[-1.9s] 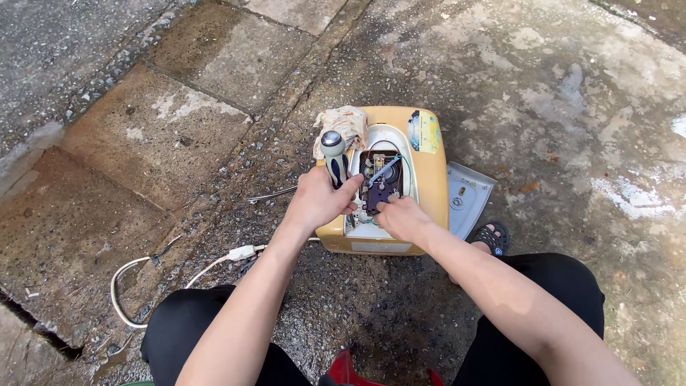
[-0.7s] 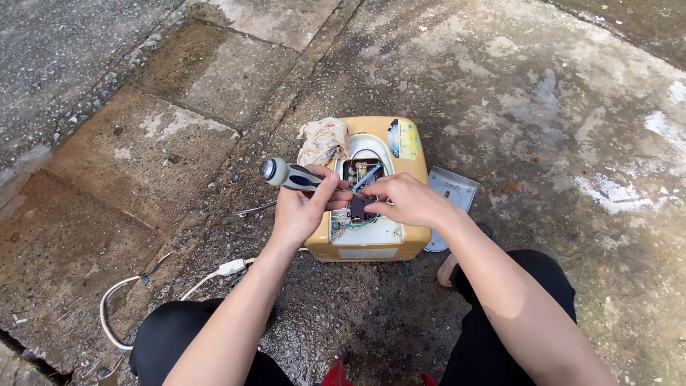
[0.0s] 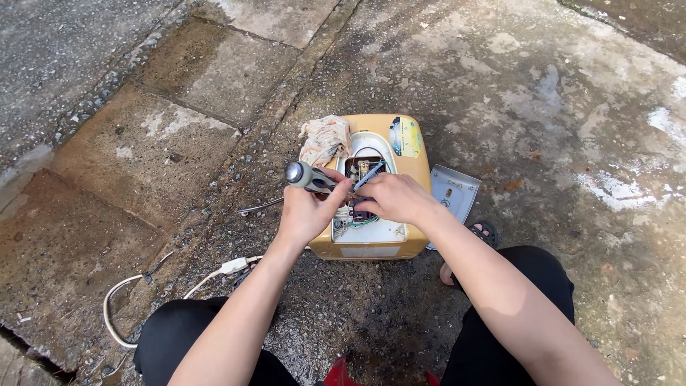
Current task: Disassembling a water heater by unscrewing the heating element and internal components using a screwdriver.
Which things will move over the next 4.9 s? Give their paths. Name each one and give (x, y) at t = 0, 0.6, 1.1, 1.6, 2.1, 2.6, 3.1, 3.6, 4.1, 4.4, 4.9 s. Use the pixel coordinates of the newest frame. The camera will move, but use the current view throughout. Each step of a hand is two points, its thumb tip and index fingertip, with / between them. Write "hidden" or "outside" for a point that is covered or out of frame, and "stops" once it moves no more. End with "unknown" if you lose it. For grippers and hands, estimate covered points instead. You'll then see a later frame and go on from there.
grey and blue screwdriver with metal cap: (316, 181) (315, 182) (319, 184) (318, 192) (337, 186) (344, 193) stops
left hand: (345, 182)/(343, 182) (347, 188)/(343, 184) (349, 190)/(346, 186) (343, 199)/(341, 195) (352, 196)/(353, 193) (357, 202)/(358, 198) stops
right hand: (357, 208)/(358, 200) (386, 230)/(383, 224) (381, 233)/(377, 222) (380, 245)/(378, 228) (379, 266)/(376, 231) stops

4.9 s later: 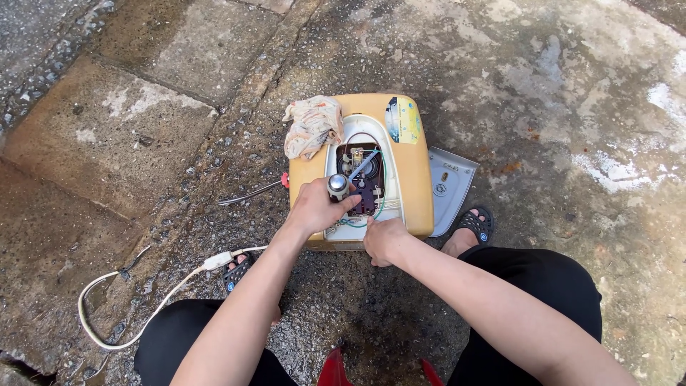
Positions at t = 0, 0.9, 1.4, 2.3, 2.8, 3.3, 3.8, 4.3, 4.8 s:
grey and blue screwdriver with metal cap: (339, 188) (343, 187) (352, 184) (353, 182) (354, 181) hidden hidden hidden hidden
left hand: (356, 200)/(354, 192) (360, 193)/(367, 182) (364, 193)/(365, 181) (352, 198)/(357, 169) (353, 197)/(356, 168) (348, 198)/(348, 186) (347, 201)/(344, 194) (298, 145)/(303, 131) (417, 173)/(408, 153)
right hand: (373, 262)/(370, 223) (372, 263)/(370, 222) (372, 261)/(369, 223) (371, 262)/(370, 223) (365, 137)/(358, 110) (313, 162)/(316, 166) (298, 153)/(316, 160) (313, 176)/(319, 175) (328, 183)/(331, 183)

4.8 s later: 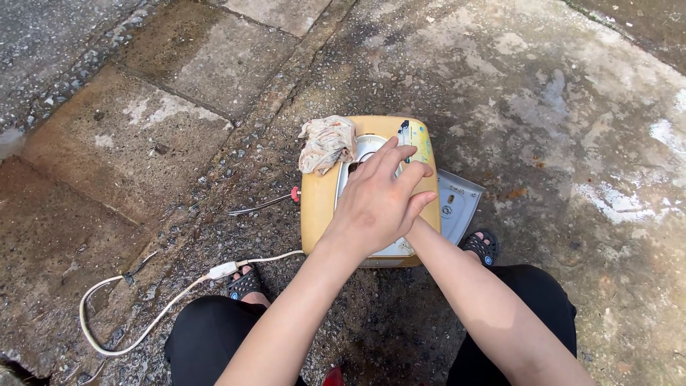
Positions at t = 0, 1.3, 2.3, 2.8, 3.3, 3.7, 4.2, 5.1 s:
left hand: (432, 193)/(424, 174) (369, 200)/(377, 193) (369, 202)/(362, 185) (362, 200)/(377, 189) (369, 203)/(370, 185) (371, 200)/(368, 183) (362, 196)/(373, 175) (369, 201)/(361, 183)
right hand: (341, 198)/(344, 199) (345, 199)/(352, 197) (339, 202)/(350, 200) (345, 194)/(355, 191) (341, 198)/(350, 193) (329, 213)/(337, 206) (343, 197)/(350, 189) (349, 200)/(353, 198)

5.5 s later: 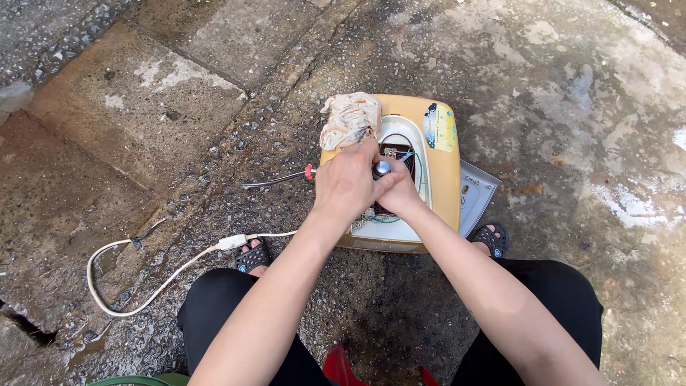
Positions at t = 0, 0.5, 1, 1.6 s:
left hand: (394, 176)/(375, 164) (391, 180)/(403, 168) (402, 181)/(397, 168) (409, 185)/(388, 170)
right hand: (360, 181)/(369, 180) (369, 188)/(376, 184) (369, 188)/(377, 176) (369, 197)/(386, 172)

